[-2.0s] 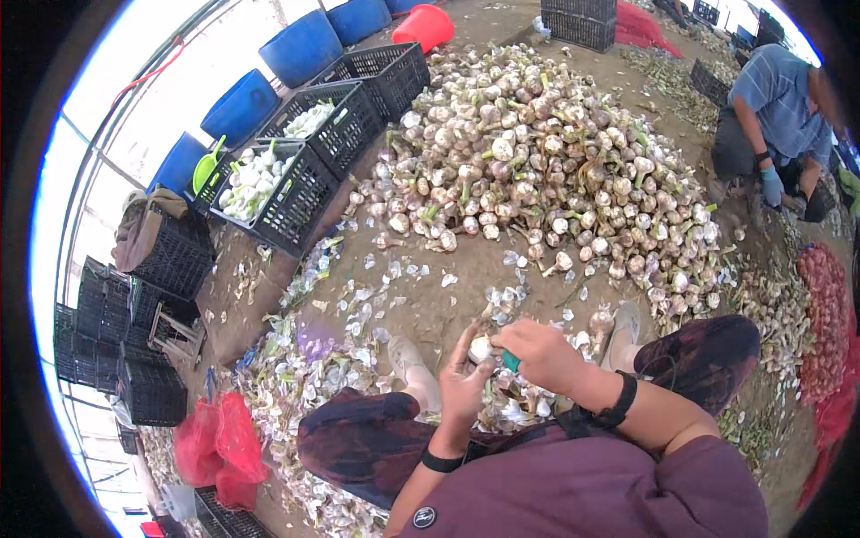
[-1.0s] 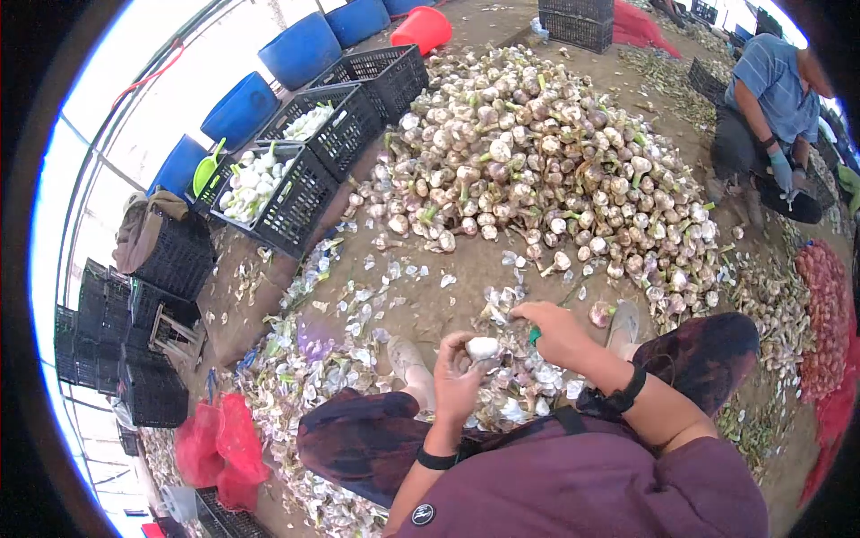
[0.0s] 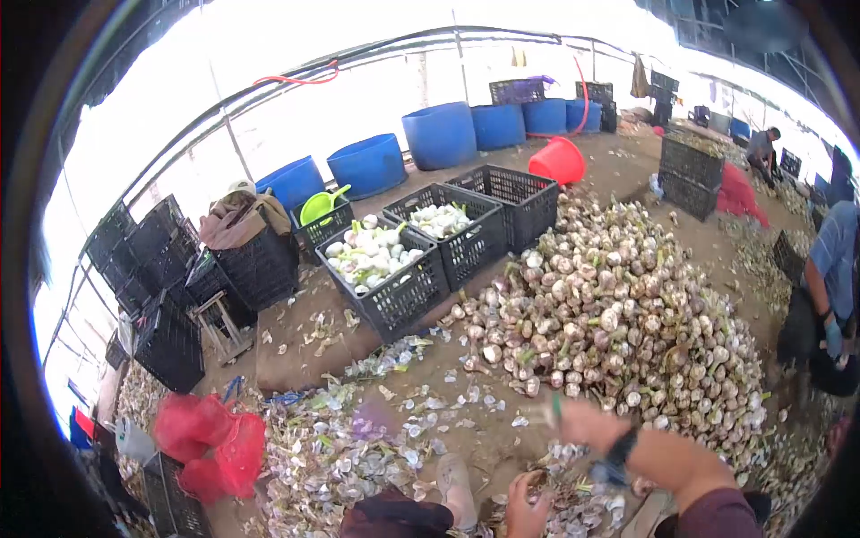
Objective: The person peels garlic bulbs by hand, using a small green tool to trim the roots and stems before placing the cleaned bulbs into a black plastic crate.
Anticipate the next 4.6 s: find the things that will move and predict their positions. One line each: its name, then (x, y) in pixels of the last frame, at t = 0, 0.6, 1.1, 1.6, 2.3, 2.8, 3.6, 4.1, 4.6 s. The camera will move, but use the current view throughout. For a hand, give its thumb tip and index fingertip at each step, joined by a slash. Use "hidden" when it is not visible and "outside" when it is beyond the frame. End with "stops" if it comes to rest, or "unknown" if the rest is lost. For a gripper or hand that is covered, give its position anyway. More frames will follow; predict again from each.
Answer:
small green-handled trimming knife: (556, 406) (611, 504) (631, 476) (586, 495) (591, 508) (597, 502) (602, 507) (579, 514) (600, 481)
large garlic bulb with green stem: (643, 486) (643, 486) (610, 483) (561, 493) (560, 505) (566, 496) (553, 495) (549, 494) (572, 514)
left hand: (549, 493)/(534, 473) (567, 485)/(555, 468) (584, 493)/(575, 475) (574, 495)/(556, 476) (538, 488)/(571, 490) (570, 499)/(563, 480) (544, 496)/(562, 488) (545, 500)/(557, 490) (564, 516)/(570, 504)
right hand: (548, 421)/(542, 418) (606, 506)/(612, 504) (628, 477)/(628, 475) (575, 490)/(572, 497) (582, 502)/(580, 490) (592, 494)/(595, 485) (593, 505)/(594, 486) (586, 506)/(582, 499) (607, 475)/(609, 466)

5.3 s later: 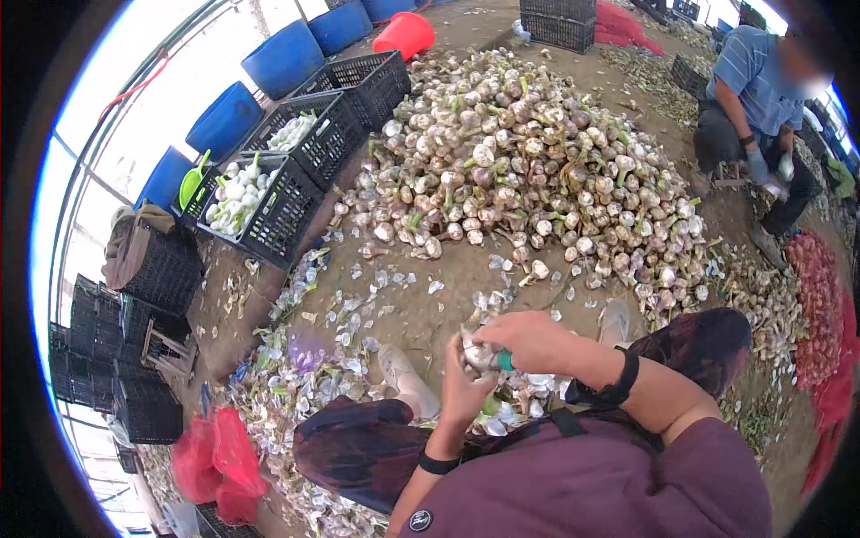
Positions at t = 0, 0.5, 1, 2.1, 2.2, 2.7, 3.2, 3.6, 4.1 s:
small green-handled trimming knife: (504, 360) (514, 336) (504, 370) (481, 250) (546, 283) (528, 336) (512, 332) stops
small purplish garlic bulb: hidden hidden hidden hidden hidden (512, 352) (489, 336) (480, 342) (488, 339)
left hand: (493, 372)/(464, 332) (489, 374)/(456, 331) (448, 349)/(455, 336) (441, 356)/(435, 348) (440, 348)/(434, 339) (492, 337)/(483, 326) (508, 351)/(480, 325) (494, 353)/(469, 332) (465, 340)/(487, 331)
right hand: (497, 354)/(483, 337) (509, 329)/(497, 308) (491, 373)/(484, 363) (465, 251)/(465, 250) (534, 281)/(534, 277) (524, 337)/(523, 337) (492, 323)/(491, 335) (494, 329)/(498, 334) (501, 331)/(501, 319)

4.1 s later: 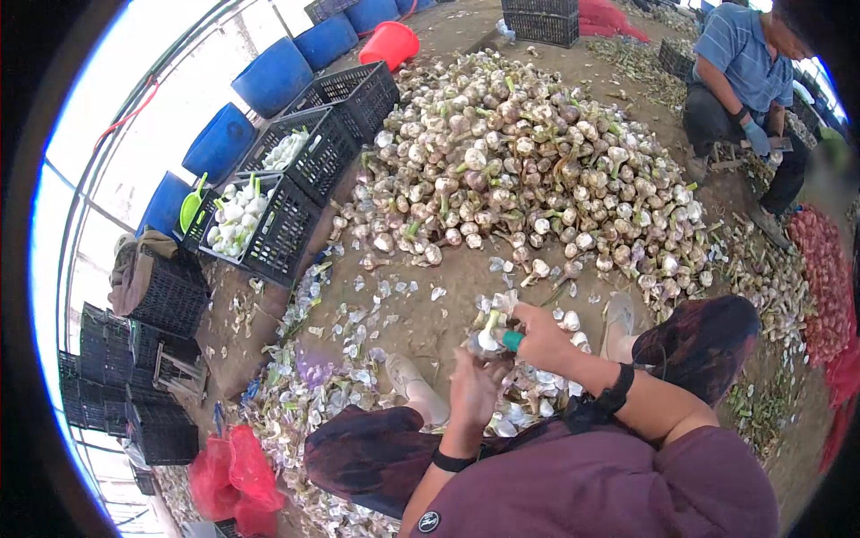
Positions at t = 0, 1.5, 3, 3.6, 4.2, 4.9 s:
small green-handled trimming knife: (511, 340) (502, 359) (508, 355) (501, 367) (502, 350) (498, 367)
small purplish garlic bulb: (486, 343) (480, 360) (469, 360) (468, 366) (482, 371) (476, 363)
left hand: (464, 346)/(486, 335) (468, 360)/(474, 348) (454, 354)/(475, 349) (465, 361)/(471, 349) (494, 389)/(482, 354) (490, 376)/(470, 351)
right hand: (498, 335)/(498, 322) (505, 348)/(495, 336) (503, 351)/(491, 334) (502, 362)/(493, 353) (509, 338)/(503, 329) (500, 361)/(493, 354)

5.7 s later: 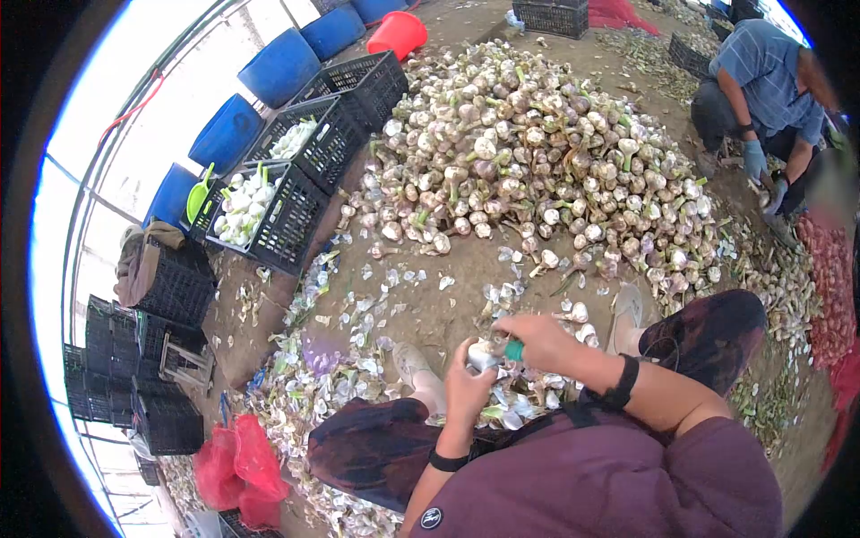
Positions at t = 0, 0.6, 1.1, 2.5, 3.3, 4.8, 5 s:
small green-handled trimming knife: (512, 350) (523, 326) (524, 335) (510, 281) (534, 330) (519, 333) (521, 335)
long-stemmed garlic bulb: hidden hidden hidden hidden (519, 324) (489, 337) (490, 341)
left hand: (493, 369)/(477, 343) (500, 369)/(481, 336) (450, 348)/(475, 337) (464, 345)/(451, 338) (489, 333)/(488, 326) (467, 336)/(493, 323) (476, 341)/(493, 325)
right hand: (512, 343)/(507, 336) (528, 320)/(527, 311) (513, 338)/(505, 319) (504, 285)/(502, 281) (521, 331)/(519, 314) (505, 326)/(501, 317) (504, 330)/(499, 320)

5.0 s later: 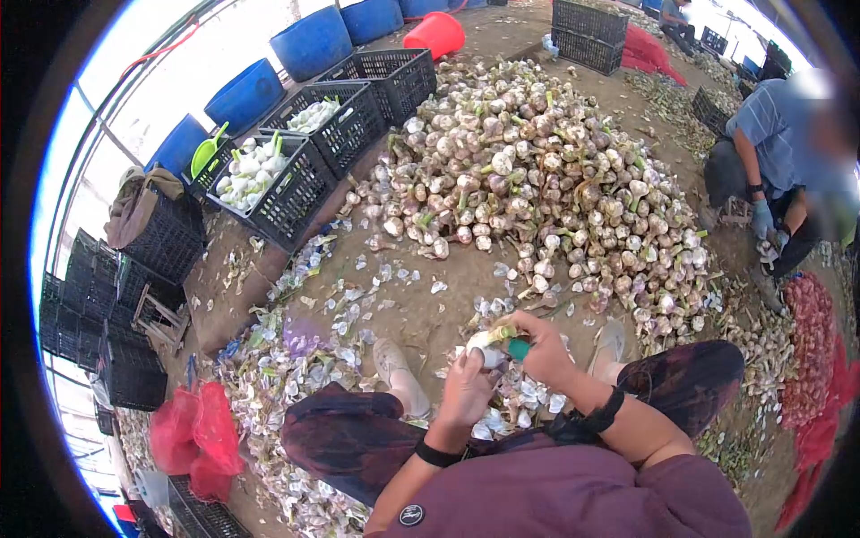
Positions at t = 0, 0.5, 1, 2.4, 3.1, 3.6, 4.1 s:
small green-handled trimming knife: (517, 348) (552, 311) (504, 353) (517, 356) (522, 340) (506, 350) (320, 271)
left hand: (474, 348)/(490, 336) (483, 372)/(482, 334) (464, 350)/(468, 332) (465, 354)/(479, 346) (496, 382)/(484, 344) (473, 365)/(444, 342) (430, 362)/(398, 355)
right hand: (502, 341)/(499, 331) (541, 298)/(544, 290) (500, 347)/(494, 331) (513, 347)/(507, 336) (533, 342)/(528, 332) (492, 351)/(481, 346) (321, 267)/(322, 254)

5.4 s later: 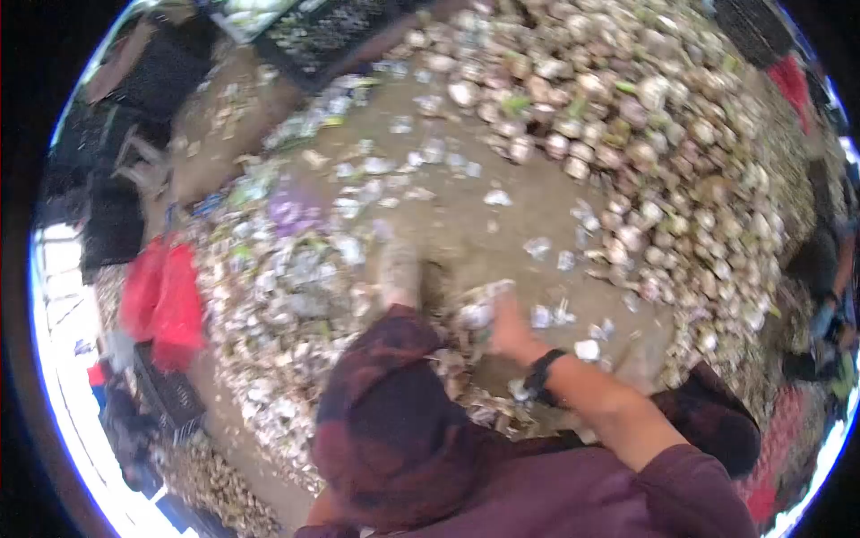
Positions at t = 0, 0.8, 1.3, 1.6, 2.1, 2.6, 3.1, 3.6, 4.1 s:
small green-handled trimming knife: hidden (479, 406) hidden hidden hidden (694, 396) (667, 507) (696, 462) (706, 450)
purple-skinned garlic bulb: hidden hidden hidden hidden hidden (679, 376) (679, 484) (690, 449) (706, 449)
heap of loose garlic peels: (470, 336) (485, 360) (421, 377) (392, 383) (354, 418) (347, 439) hidden hidden hidden
left hand: (391, 404)/(383, 390) (472, 355)/(474, 327) (502, 369)/(510, 342) (444, 417)/(450, 397) (382, 448)/(384, 442) (396, 459)/(397, 444) (664, 510)/(672, 451) (676, 473)/(694, 431) (694, 469)/(720, 446)
right hand: (489, 334)/(490, 298) (491, 394)/(482, 379) (596, 368)/(599, 355) (595, 370)/(598, 359) (596, 364)/(593, 358) (691, 382)/(678, 360) (668, 497)/(702, 458) (696, 456)/(707, 437) (712, 446)/(709, 433)

